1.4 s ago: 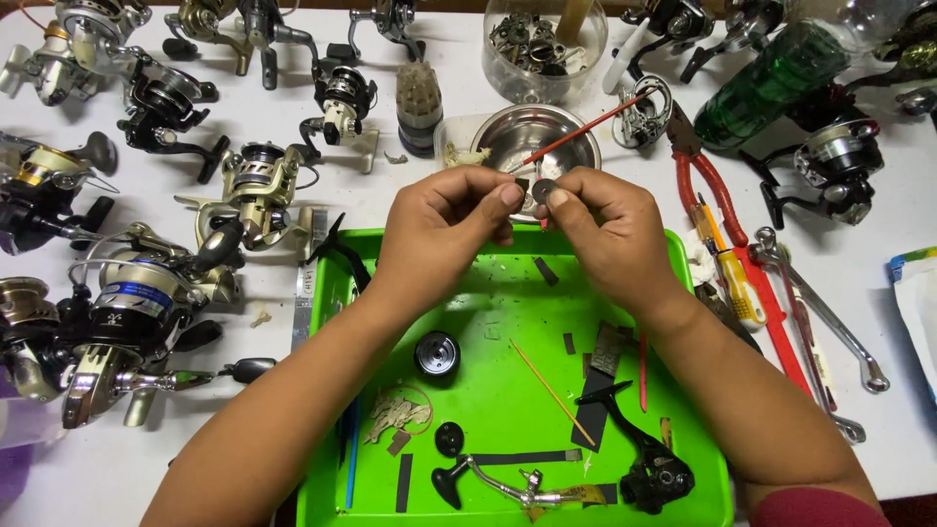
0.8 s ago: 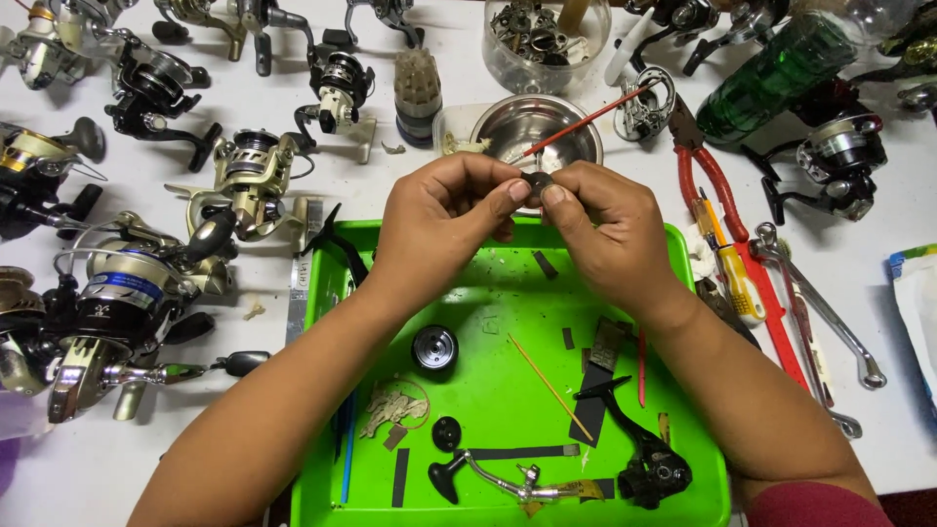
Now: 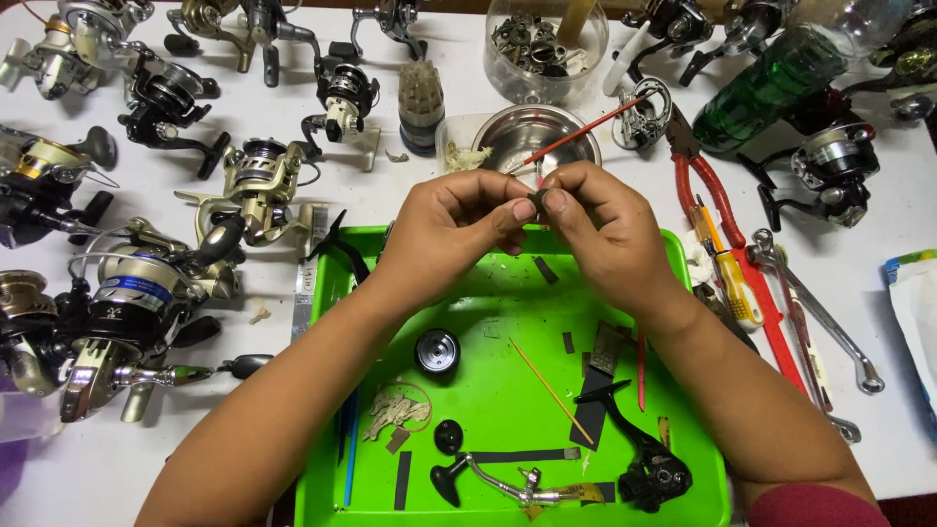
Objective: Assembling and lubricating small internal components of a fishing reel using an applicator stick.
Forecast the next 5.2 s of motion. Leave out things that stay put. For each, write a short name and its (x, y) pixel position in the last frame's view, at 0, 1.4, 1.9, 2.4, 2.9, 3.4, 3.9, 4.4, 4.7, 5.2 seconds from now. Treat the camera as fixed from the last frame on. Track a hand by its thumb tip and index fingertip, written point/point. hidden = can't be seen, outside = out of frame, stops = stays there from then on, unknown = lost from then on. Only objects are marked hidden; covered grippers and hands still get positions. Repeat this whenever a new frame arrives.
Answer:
left hand: (525, 205)/(530, 200) (523, 224)/(530, 228) (522, 209)/(525, 211) (524, 212)/(528, 213) (525, 220)/(525, 231) (529, 219)/(529, 225) (527, 212)/(528, 218) (527, 212)/(528, 199) (524, 220)/(536, 193) (526, 229)/(539, 188)
right hand: (556, 188)/(542, 201) (539, 211)/(528, 228) (550, 201)/(537, 217) (548, 207)/(538, 213) (536, 221)/(521, 229) (544, 213)/(532, 217) (558, 200)/(542, 206) (551, 199)/(536, 208) (540, 215)/(525, 218) (547, 209)/(529, 222)

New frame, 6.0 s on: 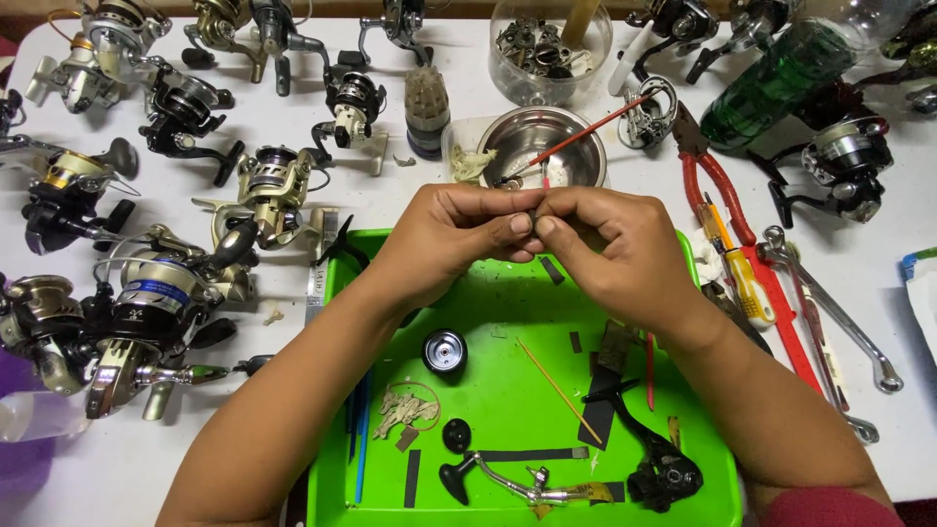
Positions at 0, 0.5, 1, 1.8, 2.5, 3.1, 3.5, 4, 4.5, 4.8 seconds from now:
left hand: (526, 225)/(539, 191) (530, 228)/(542, 191) (528, 224)/(541, 189) (528, 221)/(542, 189) (528, 198)/(532, 182) (524, 207)/(533, 193) (535, 213)/(537, 186) (536, 221)/(537, 199) (530, 231)/(531, 210) (529, 227)/(531, 206)
right hand: (543, 214)/(528, 222) (544, 214)/(528, 225) (547, 218)/(528, 228) (543, 215)/(529, 228) (543, 206)/(535, 195) (544, 210)/(543, 182) (541, 203)/(541, 180) (549, 211)/(544, 201) (542, 225)/(541, 221) (541, 228)/(541, 224)

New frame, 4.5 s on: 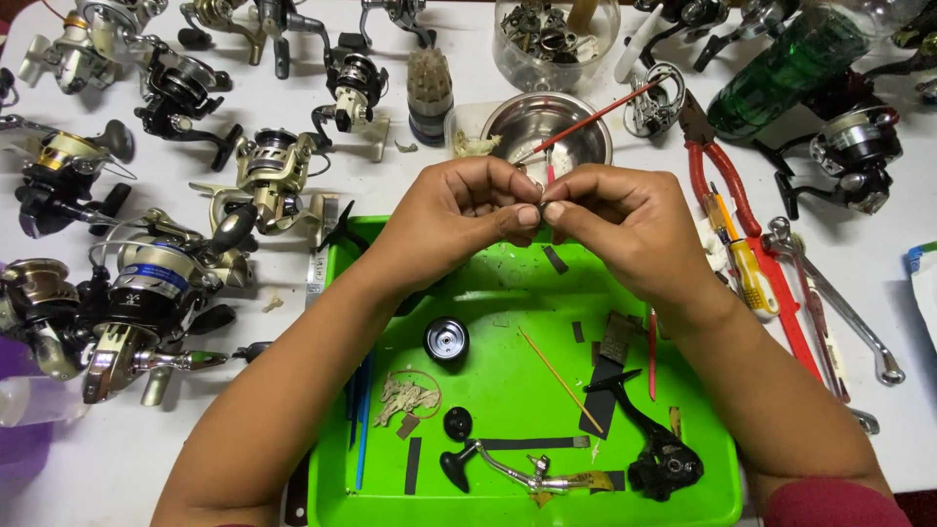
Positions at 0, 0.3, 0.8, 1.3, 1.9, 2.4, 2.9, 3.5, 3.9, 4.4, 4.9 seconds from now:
left hand: (535, 216)/(536, 195) (535, 211)/(536, 191) (534, 212)/(539, 187) (533, 216)/(540, 186) (537, 216)/(543, 181) (541, 209)/(545, 178) (541, 205)/(539, 168) (533, 204)/(532, 161) (530, 214)/(530, 160) (526, 219)/(534, 164) (529, 220)/(537, 170)
right hand: (547, 210)/(546, 207) (547, 213)/(546, 209) (550, 208)/(546, 205) (550, 205)/(549, 202) (556, 201)/(551, 199) (552, 200)/(549, 195) (551, 195)/(553, 178) (549, 204)/(546, 182) (544, 212)/(546, 193) (545, 214)/(545, 203) (544, 220)/(545, 213)

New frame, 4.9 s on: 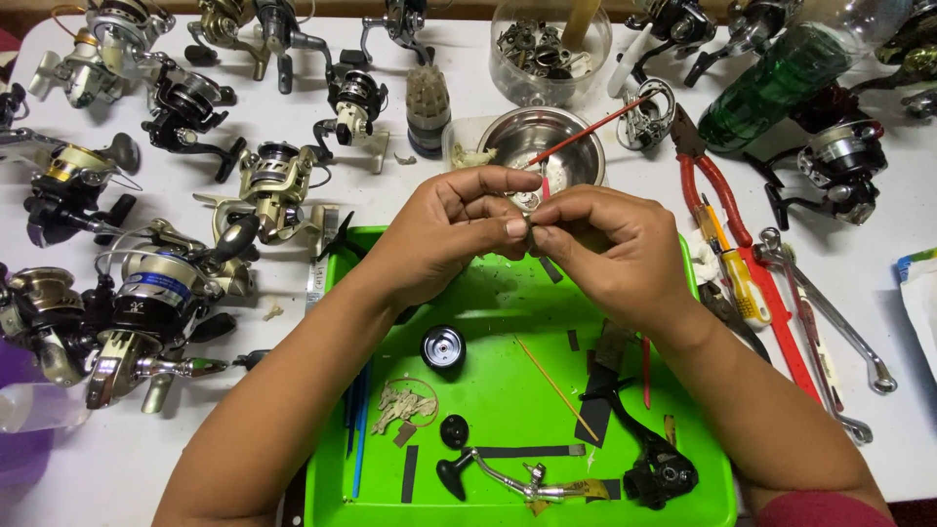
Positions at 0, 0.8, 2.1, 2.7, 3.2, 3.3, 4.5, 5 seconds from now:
right hand: (536, 231)/(538, 224) (538, 227)/(536, 222) (541, 223)/(537, 215) (539, 221)/(537, 215) (547, 211)/(539, 205) (545, 215)/(540, 208) (542, 221)/(540, 215) (538, 228)/(539, 221)

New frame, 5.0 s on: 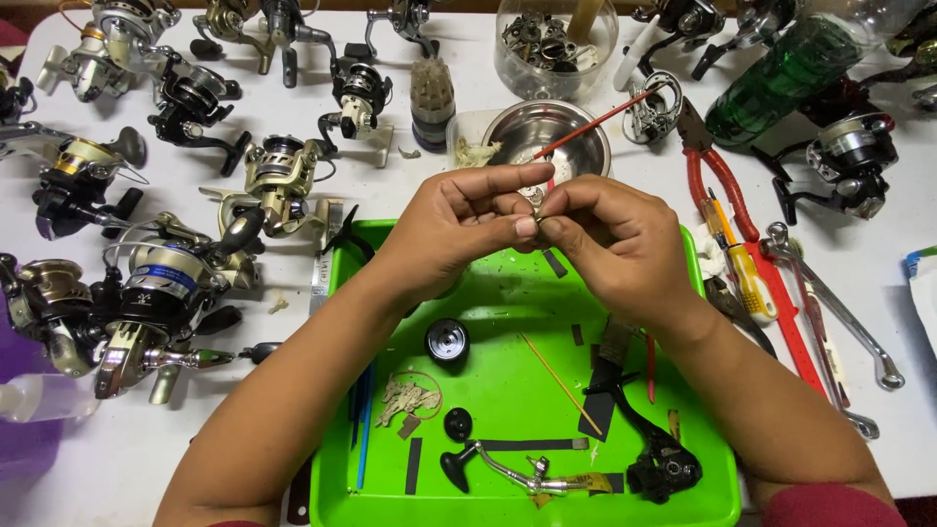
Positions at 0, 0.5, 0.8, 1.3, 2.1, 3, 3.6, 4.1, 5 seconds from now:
small round metal washer: (539, 220) (542, 219) (545, 220) (540, 218) (540, 201) (538, 209) stops
left hand: (531, 228)/(540, 173) (536, 233)/(545, 168) (536, 232)/(545, 170) (531, 224)/(541, 165) (531, 215)/(529, 144) (537, 223)/(538, 146) stops
right hand: (542, 221)/(543, 214) (546, 215)/(543, 210) (549, 215)/(546, 210) (544, 211)/(545, 208) (557, 201)/(550, 183) (543, 218)/(545, 200) (541, 213)/(540, 197) (543, 212)/(543, 198) (545, 209)/(549, 197)

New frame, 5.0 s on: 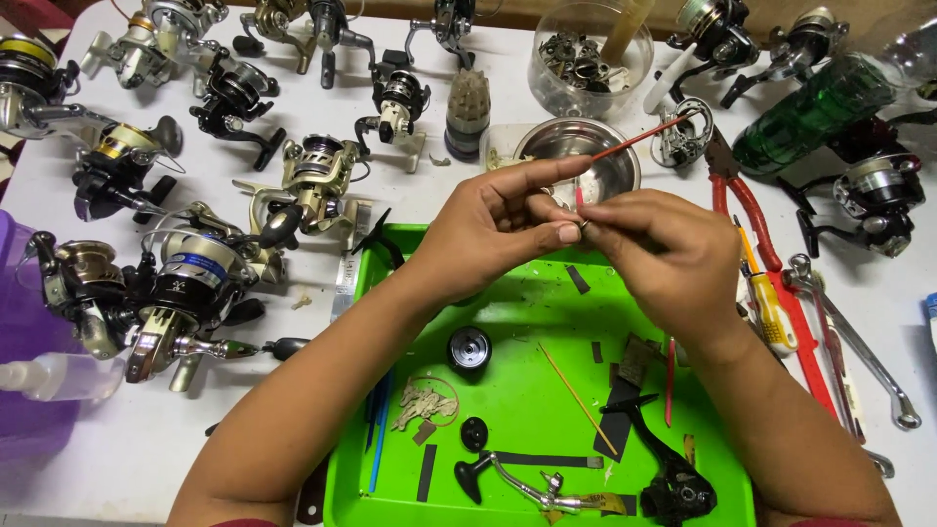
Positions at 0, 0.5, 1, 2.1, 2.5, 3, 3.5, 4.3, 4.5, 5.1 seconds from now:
left hand: (579, 238)/(583, 160) (584, 247)/(589, 165) (585, 243)/(588, 158) (576, 234)/(580, 160) (575, 237)/(582, 154) (570, 246)/(578, 164) (577, 240)/(581, 170) (565, 242)/(577, 188) (567, 243)/(576, 189) (574, 239)/(579, 181)
right hand: (584, 225)/(590, 214) (586, 228)/(589, 215) (583, 224)/(582, 212) (578, 220)/(584, 213) (590, 216)/(587, 216) (591, 223)/(592, 227) (601, 213)/(598, 227) (595, 217)/(595, 232) (594, 219)/(592, 238) (591, 220)/(590, 224)

